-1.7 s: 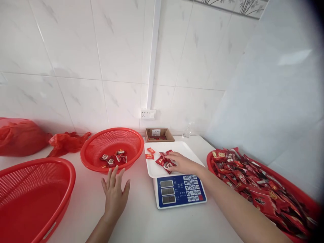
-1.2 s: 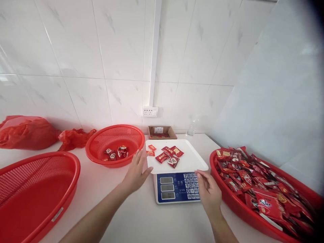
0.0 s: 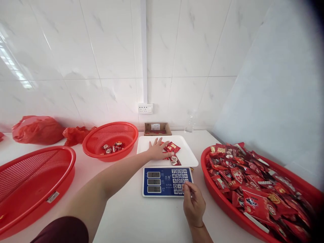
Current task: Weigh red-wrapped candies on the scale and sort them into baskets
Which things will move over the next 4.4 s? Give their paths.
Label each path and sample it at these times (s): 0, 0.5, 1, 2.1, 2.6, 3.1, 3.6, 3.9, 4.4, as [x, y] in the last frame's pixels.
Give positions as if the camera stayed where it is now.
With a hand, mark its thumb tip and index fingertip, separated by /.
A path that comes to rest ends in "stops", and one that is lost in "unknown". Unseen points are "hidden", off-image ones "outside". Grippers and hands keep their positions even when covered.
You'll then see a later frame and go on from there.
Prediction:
small round red basket: [110, 140] [110, 140] [110, 140] [110, 140] [107, 149] [101, 161] [75, 146] stops
large red mesh basket: [32, 187] [32, 187] [32, 187] [32, 187] [32, 187] [32, 187] [53, 233] [20, 234] [20, 179]
bunch of red-wrapped candies: [171, 152] [168, 150] [166, 151] [157, 152] stops
left hand: [173, 154]/[169, 141] [171, 155]/[171, 147] [176, 156]/[175, 151] [106, 147]/[99, 140] unknown
right hand: [185, 187]/[184, 182] [183, 186]/[182, 182] [183, 186]/[182, 182] [184, 186]/[184, 182] [183, 185]/[184, 182] [182, 185]/[183, 182] [179, 185]/[181, 181] stops

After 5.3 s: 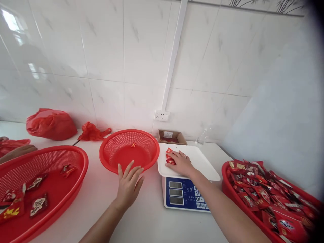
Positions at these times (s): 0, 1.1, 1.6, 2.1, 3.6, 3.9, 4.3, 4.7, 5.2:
bunch of red-wrapped candies: [172, 157] [171, 155] [170, 152] [170, 148] [120, 155] stops
small bunch of red-wrapped candies: hidden hidden hidden hidden hidden hidden [275, 176] [208, 162] [185, 160]
left hand: [141, 177]/[145, 170] [136, 179]/[141, 174] [136, 178]/[140, 173] [136, 178]/[141, 173] [186, 182]/[189, 177] [183, 183]/[187, 180] [177, 182]/[179, 178] [175, 179]/[179, 173] [171, 168]/[170, 157]
right hand: [166, 164]/[167, 154] [164, 162]/[166, 150] [171, 152]/[174, 153] [167, 135]/[167, 138] [260, 192]/[247, 182] [251, 193]/[239, 178] [265, 181]/[256, 175] [197, 161]/[195, 157] [194, 158]/[191, 149]

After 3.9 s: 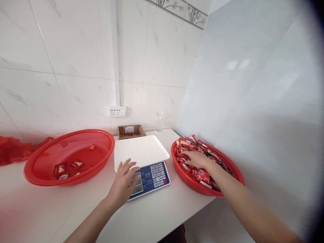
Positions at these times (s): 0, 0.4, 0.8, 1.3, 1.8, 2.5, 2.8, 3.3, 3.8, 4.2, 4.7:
small bunch of red-wrapped candies: hidden [192, 146] [149, 149] [130, 154] stops
red and white wrapped candy: hidden hidden hidden hidden [182, 146] [162, 142] [144, 152] [141, 152] stops
left hand: [136, 175]/[140, 170] [130, 176]/[133, 171] [130, 173]/[133, 166] [127, 164]/[127, 153] [138, 156]/[136, 149] [130, 168]/[132, 164] [122, 172]/[124, 167] [118, 178]/[120, 173] [126, 178]/[127, 172] [125, 178]/[126, 173] [123, 179]/[124, 173]
right hand: [187, 161]/[181, 153] [193, 149]/[189, 147] [148, 150]/[147, 147] [148, 147]/[146, 140] [183, 149]/[181, 142] [162, 147]/[159, 141] [141, 156]/[141, 145] [167, 152]/[164, 142] [194, 169]/[186, 163] [193, 153]/[190, 152] [195, 143]/[194, 147]

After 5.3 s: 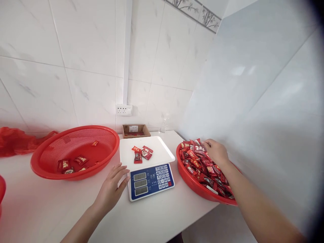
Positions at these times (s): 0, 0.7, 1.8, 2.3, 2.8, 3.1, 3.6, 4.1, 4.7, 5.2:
handful of red candy packets: hidden [133, 172] [127, 151] [115, 197] [104, 219] [100, 223] [104, 222] [128, 232] [144, 208] [160, 205]
left hand: [129, 178]/[130, 173] [131, 158]/[141, 159] [131, 145]/[131, 143] [118, 181]/[124, 183] [107, 198]/[115, 200] [103, 202]/[112, 204] [107, 202]/[115, 205] [137, 226]/[141, 239] [140, 217]/[140, 202] [152, 182]/[147, 159]
right hand: [203, 142]/[202, 146] [132, 158]/[131, 157] [156, 146]/[156, 146] [149, 144]/[151, 141] unknown

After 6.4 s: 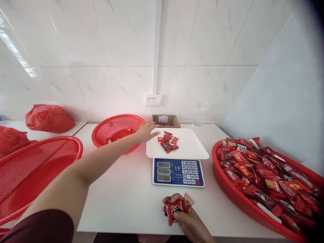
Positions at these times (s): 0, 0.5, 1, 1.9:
handful of red candy packets: [177, 207] [176, 205] [176, 199] [195, 144]
left hand: [159, 133]/[159, 127] [111, 136]/[103, 128] [101, 138]/[100, 126] [111, 145]/[113, 133]
right hand: [175, 216]/[173, 203] [173, 211]/[171, 200] [173, 198]/[173, 190] [188, 139]/[192, 137]

